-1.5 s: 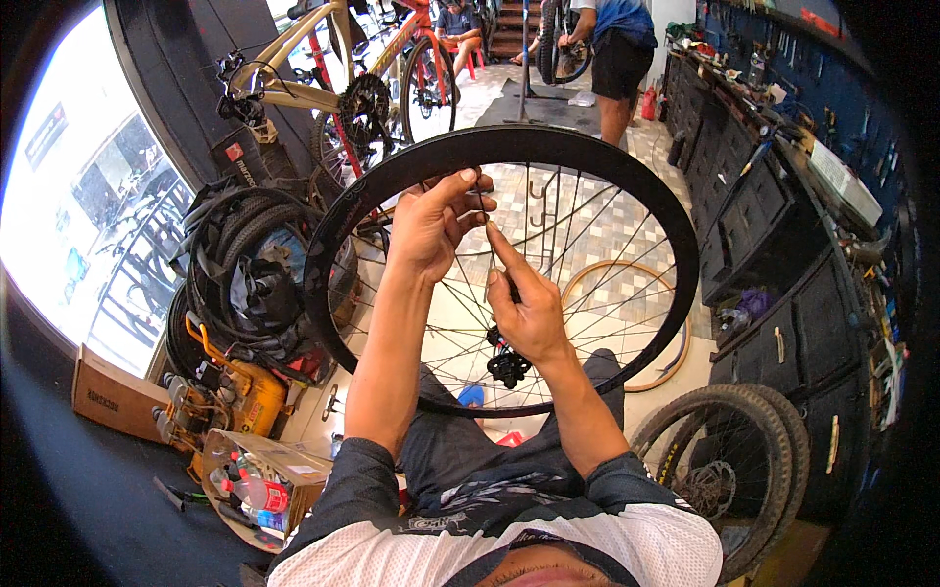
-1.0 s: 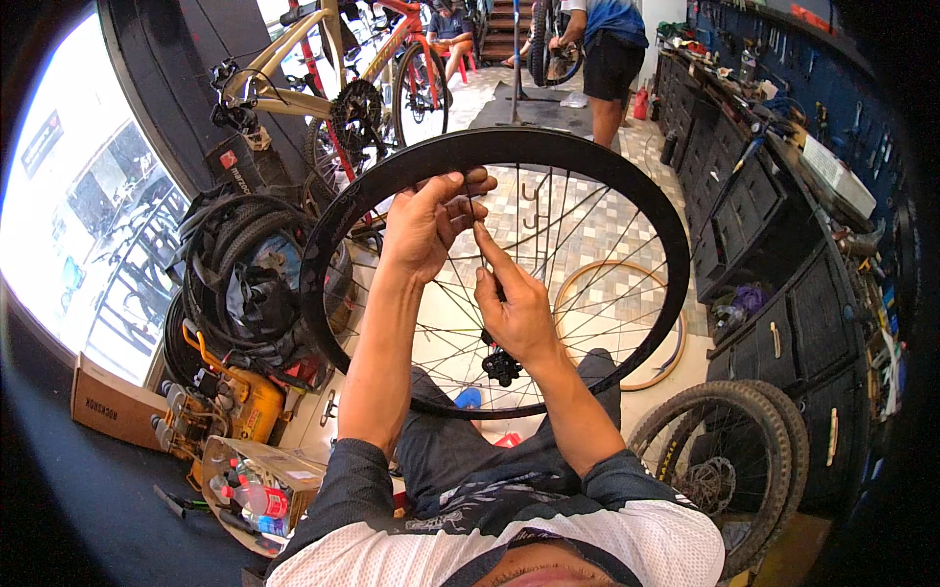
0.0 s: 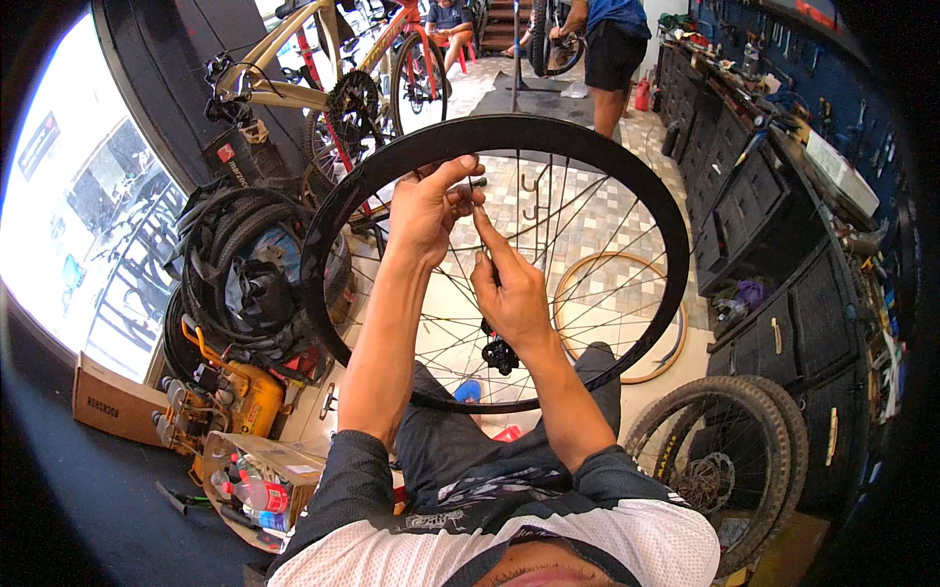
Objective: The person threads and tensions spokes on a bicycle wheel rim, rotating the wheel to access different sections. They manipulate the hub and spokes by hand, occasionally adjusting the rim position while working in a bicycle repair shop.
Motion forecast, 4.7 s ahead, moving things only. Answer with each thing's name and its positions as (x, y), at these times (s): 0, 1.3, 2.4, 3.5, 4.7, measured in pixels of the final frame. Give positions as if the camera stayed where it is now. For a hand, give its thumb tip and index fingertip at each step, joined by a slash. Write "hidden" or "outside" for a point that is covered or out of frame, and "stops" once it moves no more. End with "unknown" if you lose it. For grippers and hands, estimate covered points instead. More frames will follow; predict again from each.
left hand: (469, 161)/(468, 158) (460, 160)/(462, 157) (463, 157)/(468, 158) (454, 182)/(422, 159) (481, 203)/(445, 167)
right hand: (479, 259)/(480, 209) (479, 254)/(483, 217) (470, 255)/(474, 221) (673, 314)/(654, 308) (686, 266)/(658, 278)

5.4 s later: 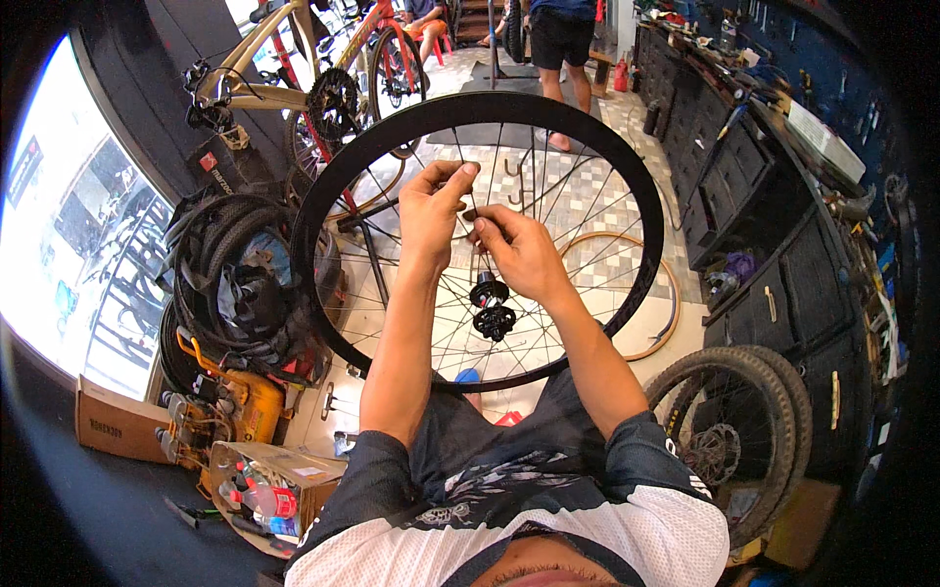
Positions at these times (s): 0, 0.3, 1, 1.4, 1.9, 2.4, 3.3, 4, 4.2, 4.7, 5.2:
left hand: (469, 165)/(470, 170) (461, 144)/(456, 142) (462, 135)/(462, 141) (462, 136)/(464, 143) (463, 137)/(464, 142) (501, 197)/(472, 167) (554, 148)/(547, 148) (555, 146)/(553, 148) stops
right hand: (478, 223)/(473, 216) (489, 231)/(481, 231) (475, 230)/(477, 230) (475, 241)/(473, 224) (477, 252)/(497, 250) (545, 227)/(555, 210) (529, 248)/(529, 241) (534, 222)/(531, 215) (538, 219)/(544, 221) (534, 226)/(533, 224) (538, 225)/(531, 218)

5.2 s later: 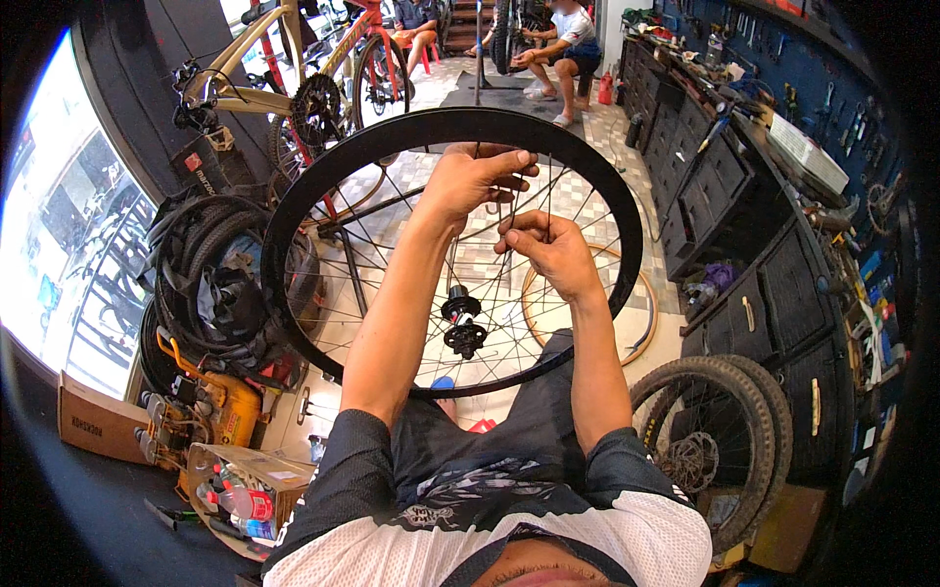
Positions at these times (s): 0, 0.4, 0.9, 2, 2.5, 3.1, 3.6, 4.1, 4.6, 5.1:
thin black spoke: hidden hidden hidden hidden hidden hidden (524, 404) (516, 411) (499, 408) (486, 393)
left hand: (527, 154)/(528, 161) (527, 154)/(528, 161) (529, 154)/(528, 161) (455, 264)/(443, 221) (423, 304)/(417, 268) (436, 260)/(449, 271) (437, 262)/(449, 268) (440, 268)/(448, 269) stops
right hand: (508, 233)/(502, 227) (507, 240)/(504, 232) (501, 240)/(508, 236) (647, 174)/(629, 208) (646, 189)/(635, 211) (640, 230)/(643, 210) (491, 360)/(487, 334) (474, 349)/(473, 329) (462, 337)/(468, 322) (448, 316)/(461, 304)

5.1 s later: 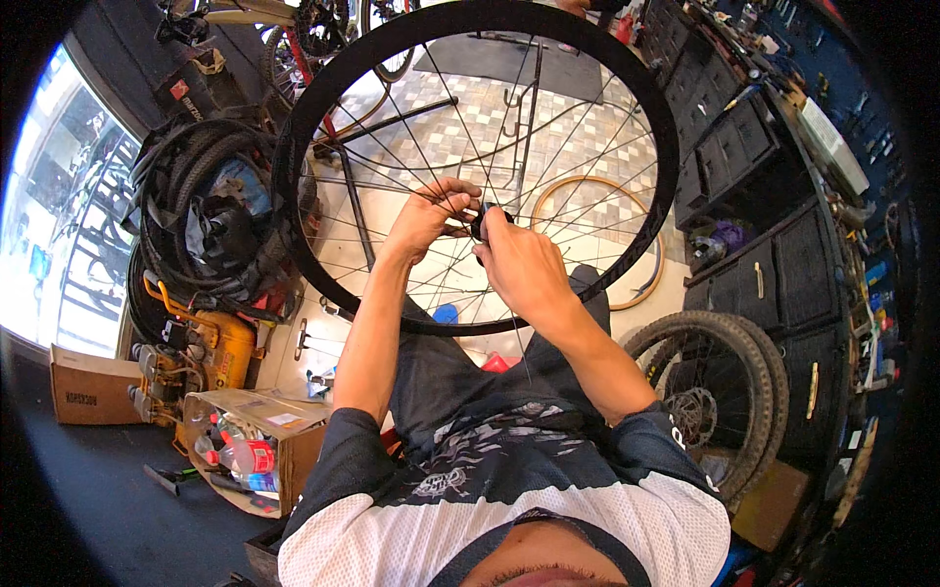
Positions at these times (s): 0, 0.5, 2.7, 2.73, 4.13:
thin black spoke: (519, 335) (517, 313) (439, 100) (441, 98) (645, 178)
left hand: (467, 197)/(476, 196) (467, 191)/(478, 187) (459, 208)/(460, 200) (459, 206)/(460, 200) (489, 206)/(489, 187)
right hand: (479, 246)/(495, 232) (535, 363)/(527, 335) (428, 143)/(420, 90) (431, 142)/(423, 89) (642, 183)/(636, 161)

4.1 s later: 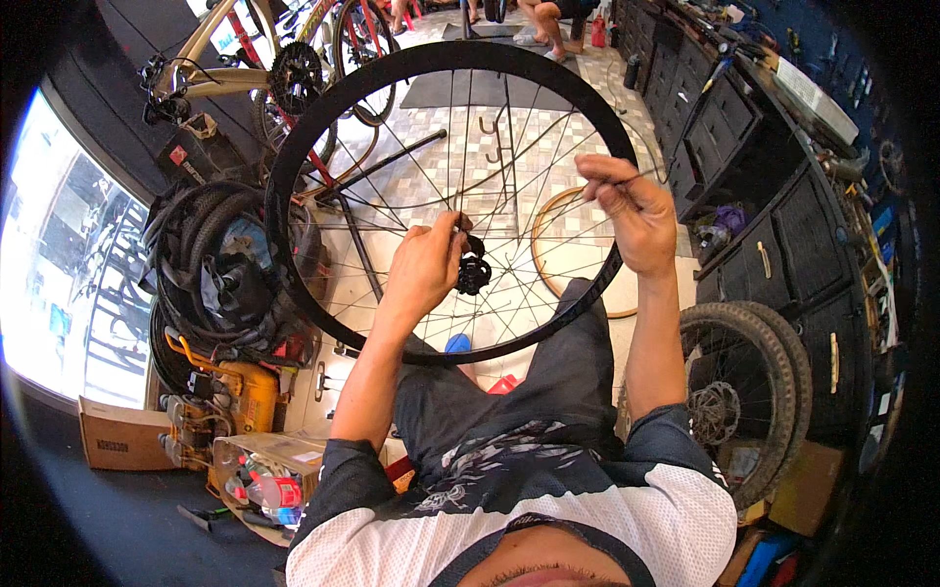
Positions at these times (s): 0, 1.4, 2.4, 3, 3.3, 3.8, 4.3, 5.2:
thin black spoke: (595, 185) (518, 211) hidden hidden hidden hidden hidden hidden
left hand: (460, 238)/(457, 220) (467, 245)/(465, 227) (482, 244)/(477, 233) (484, 249)/(478, 239) (459, 257)/(459, 236) (457, 259)/(458, 234) (464, 253)/(476, 234) (467, 251)/(469, 246)
right hand: (594, 190)/(582, 169) (500, 224)/(488, 227) (499, 210)/(493, 209) (485, 221)/(474, 225) (477, 214)/(466, 215) stops

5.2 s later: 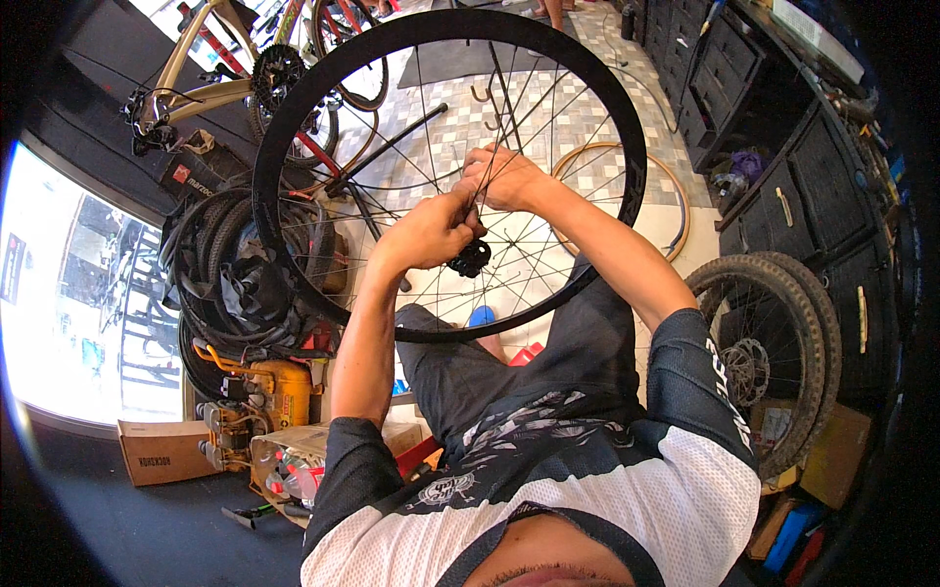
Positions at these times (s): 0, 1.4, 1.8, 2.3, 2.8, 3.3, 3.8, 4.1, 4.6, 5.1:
black spoked bicycle wheel: (449, 178) (450, 178) (451, 179) (446, 179) (447, 179) (450, 179) (446, 182) (437, 184) stops
thin black spoke: hidden hidden hidden (481, 198) (473, 265) (481, 313) (489, 153) (445, 152) (428, 138) (419, 133)
left hand: (465, 226)/(466, 221) (461, 210)/(460, 208) (469, 211)/(464, 203) (467, 223)/(465, 221) (459, 217)/(462, 208) (451, 210)/(452, 199) (452, 219)/(456, 211) (457, 231)/(459, 210) (356, 86)/(363, 79) (377, 82)/(385, 79)
right hand: (469, 191)/(468, 192) (471, 200)/(462, 190) (476, 203)/(465, 196) (497, 221)/(493, 196) (489, 285)/(473, 272) (503, 386)/(487, 382) (529, 136)/(522, 123) (451, 179)/(446, 169) (436, 164)/(442, 150) (432, 163)/(426, 121)

